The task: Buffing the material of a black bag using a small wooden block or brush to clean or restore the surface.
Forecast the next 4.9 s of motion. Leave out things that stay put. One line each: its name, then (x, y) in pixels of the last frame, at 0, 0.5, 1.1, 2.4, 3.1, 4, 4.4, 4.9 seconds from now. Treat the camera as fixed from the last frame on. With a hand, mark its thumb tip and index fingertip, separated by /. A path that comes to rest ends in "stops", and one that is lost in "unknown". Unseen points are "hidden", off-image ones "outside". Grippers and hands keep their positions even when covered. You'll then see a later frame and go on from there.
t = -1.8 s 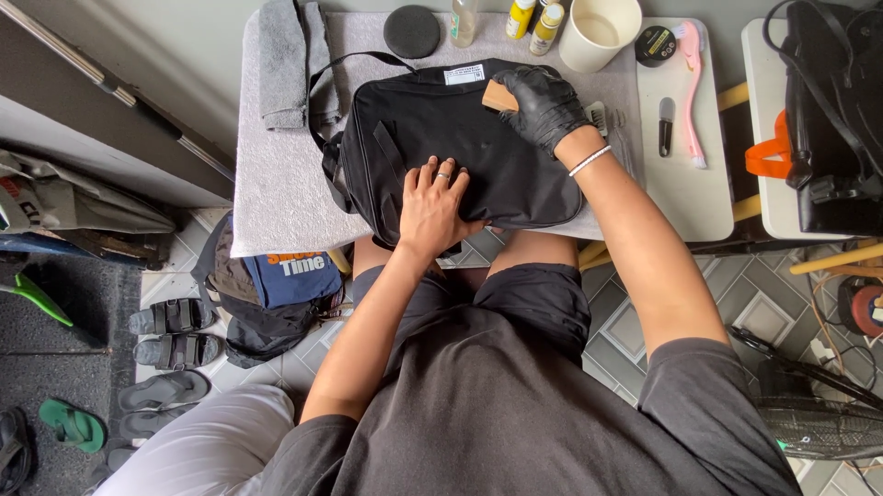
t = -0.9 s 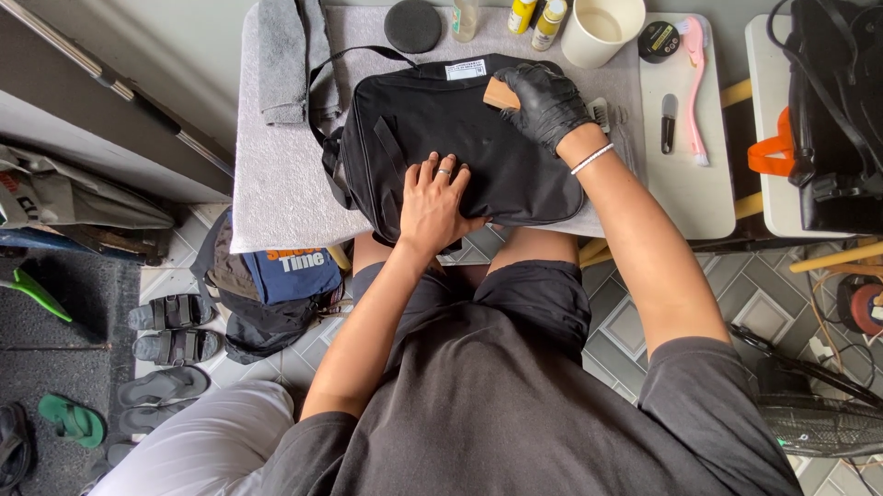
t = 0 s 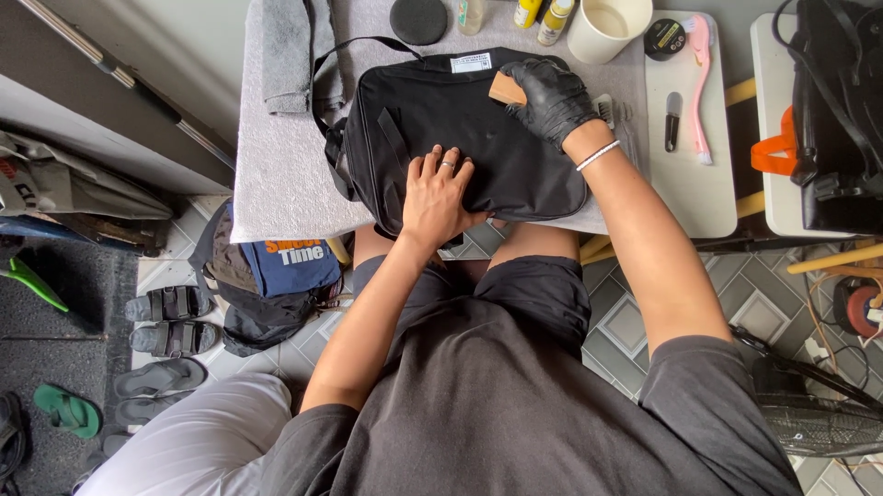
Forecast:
small wooden brush: (509, 90) (508, 89) (498, 102) (527, 83) stops
right hand: (508, 106)/(503, 65) (503, 106)/(501, 65) (492, 126)/(490, 81) (529, 99)/(526, 61) stops

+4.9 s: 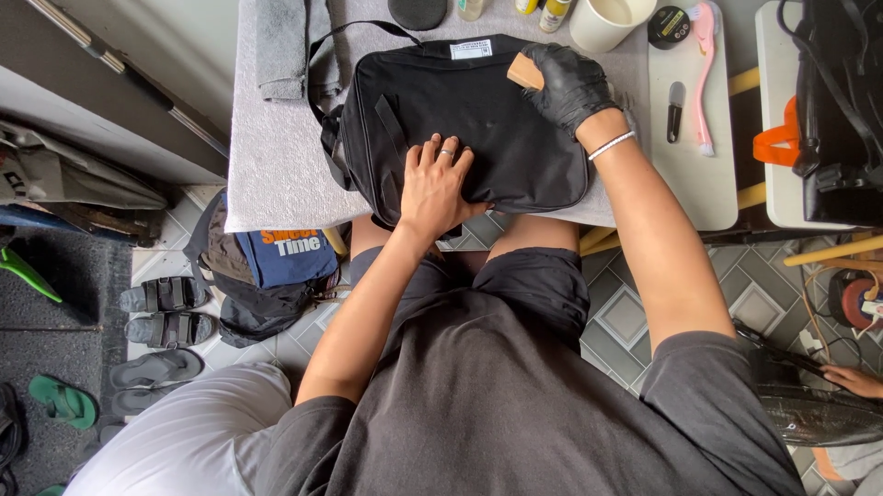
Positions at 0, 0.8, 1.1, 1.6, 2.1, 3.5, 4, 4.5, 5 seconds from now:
small wooden brush: (527, 72) (526, 72) (526, 73) (529, 71) (522, 85) (510, 94) stops
right hand: (527, 90)/(525, 49) (526, 88)/(524, 49) (526, 89)/(525, 49) (528, 89)/(526, 45) (519, 105)/(515, 65) (511, 110)/(500, 72) (502, 112)/(494, 74) stops

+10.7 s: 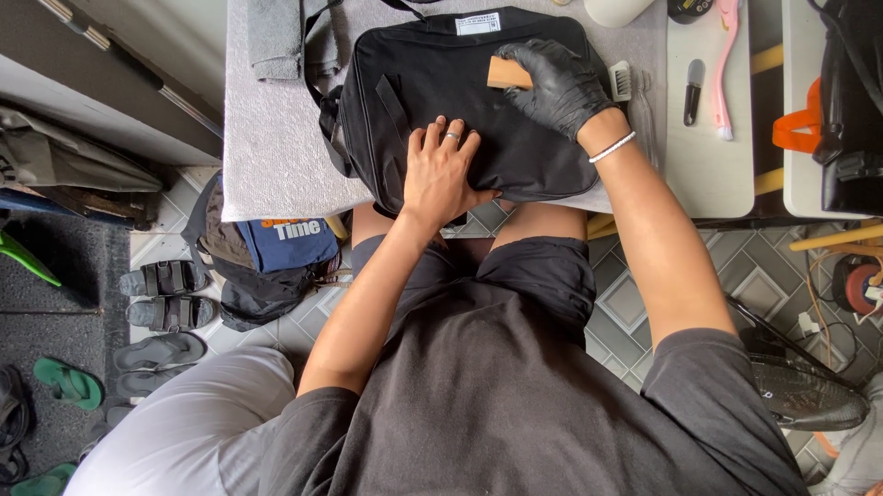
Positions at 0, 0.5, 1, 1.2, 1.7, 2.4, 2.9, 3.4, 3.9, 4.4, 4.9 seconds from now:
small wooden brush: (510, 73) (511, 75) (516, 62) (514, 64) (533, 54) (533, 58) (510, 76) (533, 36) (485, 105) (460, 120) (464, 106)
left hand: (497, 197)/(471, 141) (496, 198)/(471, 142) (496, 199)/(470, 142) (496, 200)/(469, 142) (495, 199)/(469, 143) (497, 203)/(470, 142) (488, 203)/(472, 142) (504, 204)/(469, 139) (453, 118)/(441, 94) (440, 97)/(434, 66) (442, 101)/(435, 67)
right hand: (509, 90)/(504, 51) (507, 91)/(503, 53) (516, 77)/(508, 38) (511, 79)/(507, 40) (533, 69)/(533, 28) (532, 72)/(532, 29) (508, 90)/(506, 49) (524, 54)/outside (482, 116)/(477, 79) (459, 133)/(455, 98) (468, 118)/(458, 86)

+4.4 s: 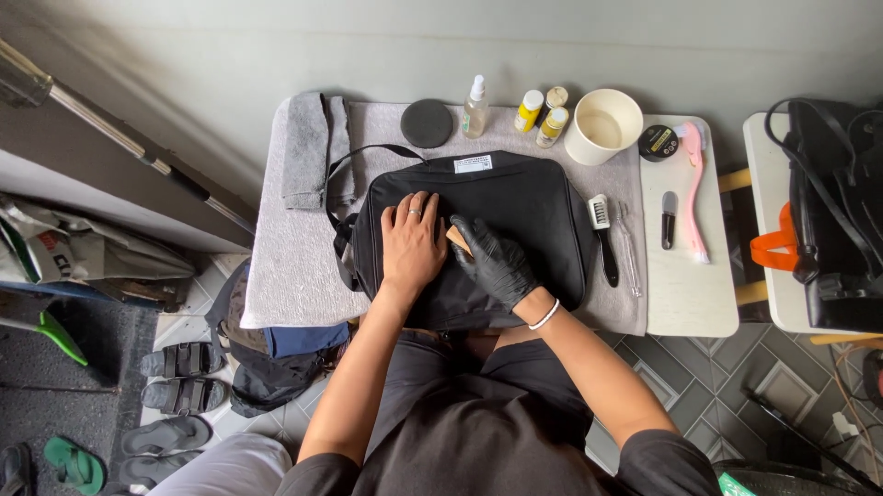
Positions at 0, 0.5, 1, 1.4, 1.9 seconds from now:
small wooden brush: (459, 240) (464, 227) (493, 179) (496, 172) (456, 211)
left hand: (441, 223)/(437, 197) (444, 226)/(438, 198) (443, 226)/(439, 197) (458, 223)/(438, 195) (476, 243)/(430, 187)
right hand: (459, 250)/(455, 222) (468, 236)/(458, 211) (493, 194)/(489, 158) (496, 184)/(494, 152) (456, 215)/(452, 189)

